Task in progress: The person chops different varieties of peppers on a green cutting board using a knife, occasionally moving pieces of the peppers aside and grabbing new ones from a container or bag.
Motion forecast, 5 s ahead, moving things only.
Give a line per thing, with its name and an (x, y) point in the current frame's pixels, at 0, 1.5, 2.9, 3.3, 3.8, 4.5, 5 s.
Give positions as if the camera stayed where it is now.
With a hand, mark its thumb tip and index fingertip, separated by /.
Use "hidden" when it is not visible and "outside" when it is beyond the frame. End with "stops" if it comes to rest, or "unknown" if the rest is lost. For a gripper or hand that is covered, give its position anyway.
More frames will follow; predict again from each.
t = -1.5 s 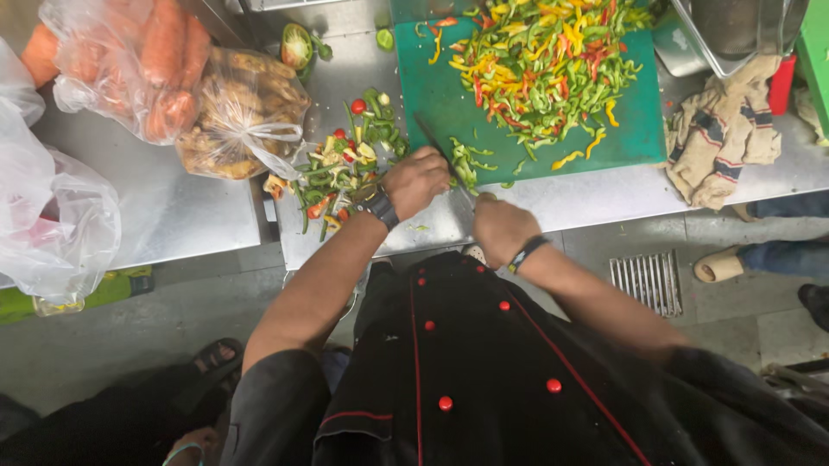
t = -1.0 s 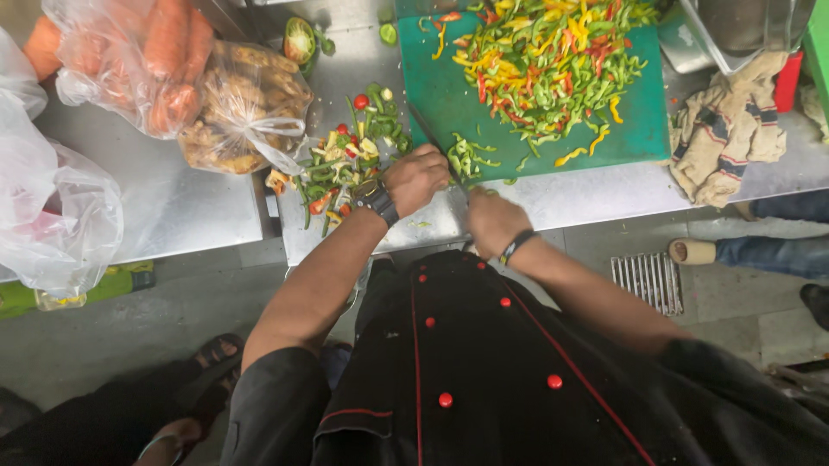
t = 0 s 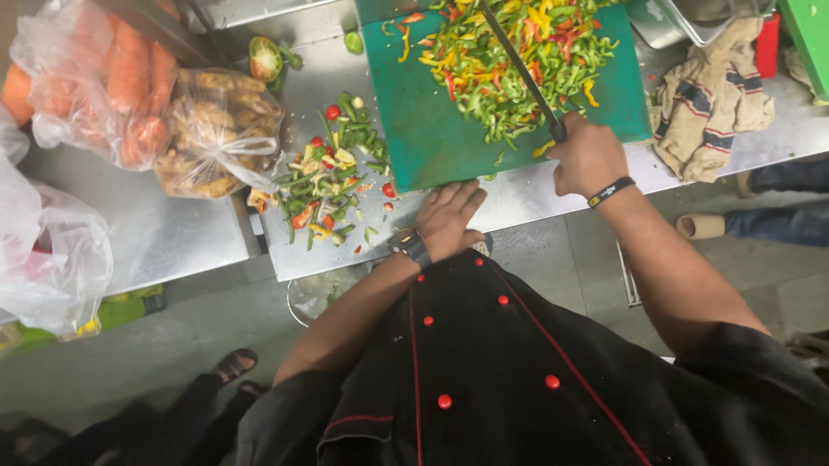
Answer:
black-handled kitchen knife: (522, 70) (472, 107) (462, 139) (462, 139) (462, 139) (462, 139) (467, 129)
green-orange pepper half: (266, 60) (341, 84) (382, 274) (391, 276) (385, 273) (357, 225) (384, 191)
left hand: (481, 233)/(484, 194) (345, 99)/(339, 72) (398, 265)/(392, 243) (411, 264)/(405, 243) (403, 258)/(398, 241) (369, 219)/(364, 203) (398, 200)/(405, 189)
right hand: (562, 173)/(550, 157) (507, 187)/(506, 172) (426, 256)/(412, 237) (431, 257)/(412, 243) (427, 250)/(417, 236) (427, 228)/(413, 218) (504, 199)/(495, 189)

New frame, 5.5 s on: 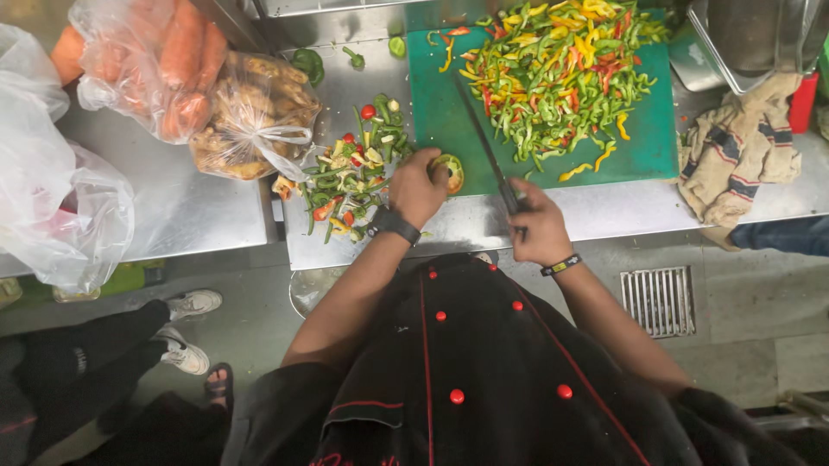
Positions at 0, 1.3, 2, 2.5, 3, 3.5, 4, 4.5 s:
black-handled kitchen knife: (488, 148) (489, 199) (481, 195) (475, 191) (478, 149) (475, 159) (476, 171) (477, 171)
green-orange pepper half: (447, 172) (465, 175) (464, 172) (458, 165) (463, 153) (467, 163) stops
left hand: (441, 165)/(436, 149) (465, 197)/(462, 172) (465, 197)/(463, 160) (455, 188)/(452, 159) (444, 174)/(446, 147) (456, 167)/(467, 169) (462, 171)/(468, 173) (461, 171)/(465, 172)
right hand: (517, 227)/(511, 220) (503, 270)/(496, 250) (508, 247)/(509, 214) (516, 268)/(511, 238) (509, 248)/(502, 218) (511, 224)/(511, 202) (506, 232)/(507, 218) (519, 262)/(515, 225)

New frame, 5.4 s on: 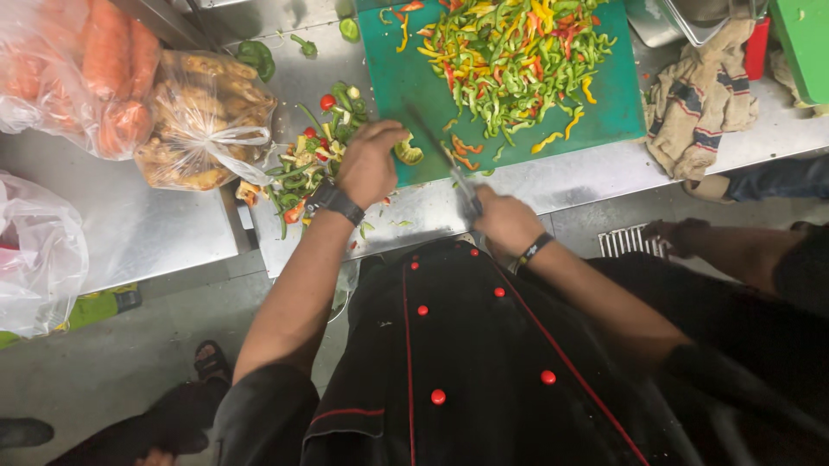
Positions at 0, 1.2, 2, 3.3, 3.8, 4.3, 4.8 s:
black-handled kitchen knife: (446, 158) hidden (420, 158) (413, 155) (419, 154) (413, 157) (408, 160)
green-orange pepper half: (408, 150) (430, 162) (431, 159) (430, 164) stops
left hand: (380, 148)/(401, 132) (419, 170)/(425, 161) (421, 174)/(426, 166) (419, 174)/(424, 169) (421, 176)/(424, 172) (415, 173)/(423, 174) (411, 176)/(416, 176)
right hand: (481, 223)/(482, 198) (468, 214)/(466, 187) (462, 229)/(453, 193) (467, 241)/(458, 197) (459, 213)/(459, 197) (448, 221)/(450, 207) (457, 245)/(446, 207)

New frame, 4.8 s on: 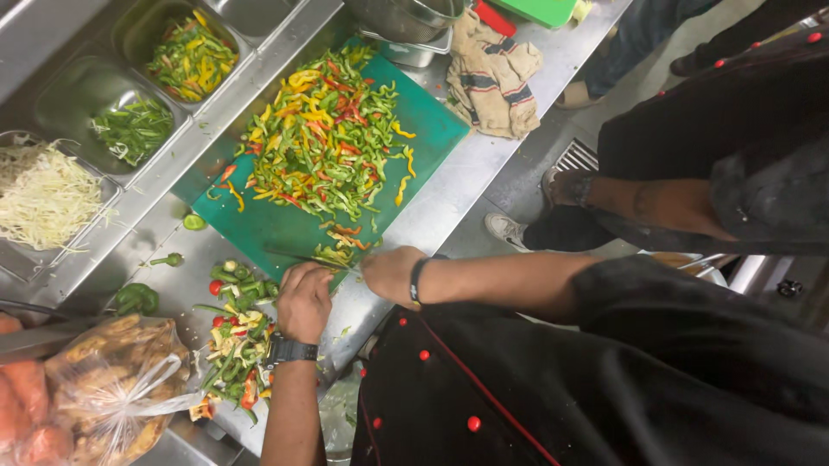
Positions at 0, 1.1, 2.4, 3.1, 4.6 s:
black-handled kitchen knife: (317, 261) (308, 265) (357, 167) (369, 165) (435, 134)
left hand: (322, 276)/(326, 273) (318, 279)/(323, 276) (317, 272)/(310, 268) (320, 267)/(315, 263) (248, 137)/(210, 142)
right hand: (405, 294)/(376, 271) (381, 293)/(364, 270) (417, 230)/(410, 227) (428, 234)/(418, 226) (458, 202)/(454, 202)

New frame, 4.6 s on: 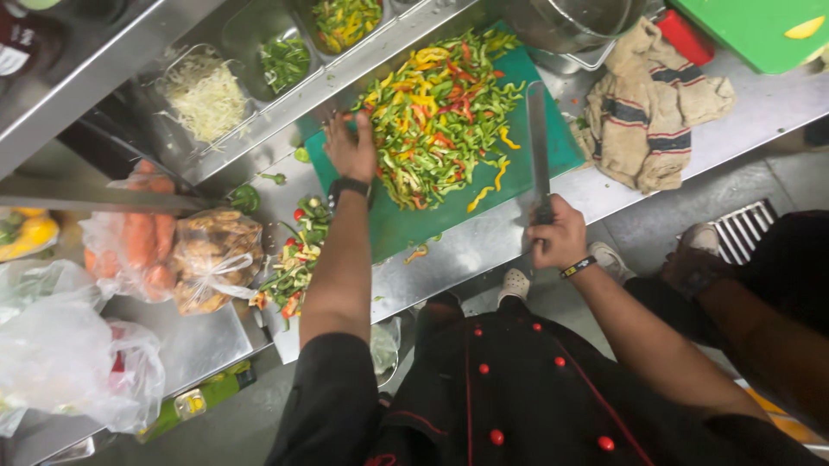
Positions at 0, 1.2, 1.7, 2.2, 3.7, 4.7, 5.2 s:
black-handled kitchen knife: (538, 158) (555, 144) (561, 139) (536, 156) (521, 191) (531, 174) (520, 168)
pile of mixed pepper strips: (434, 119) (447, 121) (437, 98) (432, 93) stops
left hand: (366, 114)/(336, 109) (456, 220)/(446, 205) (497, 157)/(507, 133) outside outside outside outside
right hand: (537, 233)/(532, 232) (552, 222)/(544, 218) (545, 213)/(539, 196) (528, 230)/(523, 224) (508, 269)/(501, 257) (516, 250)/(509, 243) (518, 247)/(514, 236)

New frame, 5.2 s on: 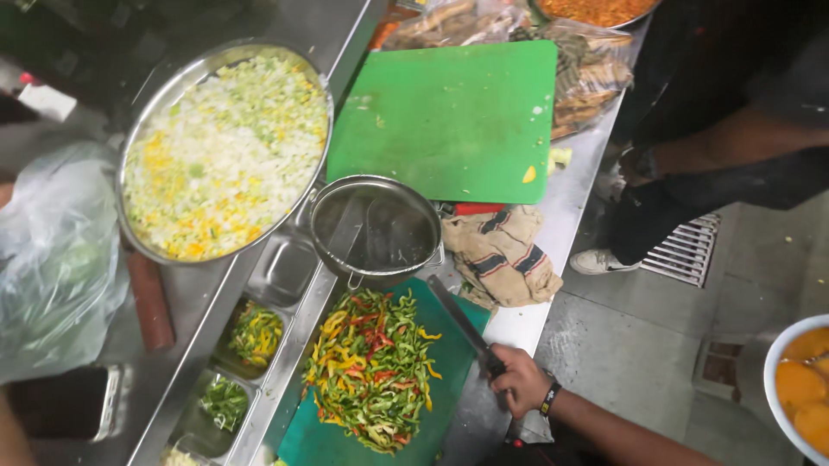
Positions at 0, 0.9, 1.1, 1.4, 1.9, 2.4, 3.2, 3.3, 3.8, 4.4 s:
black-handled kitchen knife: (465, 326) (463, 274) (470, 288) (404, 388) (355, 434) (353, 455) (397, 447) (398, 437) (371, 412) (330, 436)
green bell pepper: hidden (127, 417) (306, 448) outside outside (337, 465) (333, 444) (333, 444) (344, 447) (339, 461)
left hand: (213, 203)/(185, 196) outside/(31, 411) outside/(263, 449) outside outside outside outside outside (347, 438)/(335, 430) (342, 455)/(334, 456)
right hand: (510, 391)/(500, 386) (497, 345)/(486, 343) (501, 350)/(489, 351) (476, 420)/(468, 422) (436, 458)/(426, 454) outside/(406, 457) (453, 452)/(434, 436) (457, 446)/(436, 427) (448, 441)/(433, 442) (402, 445)/(387, 442)

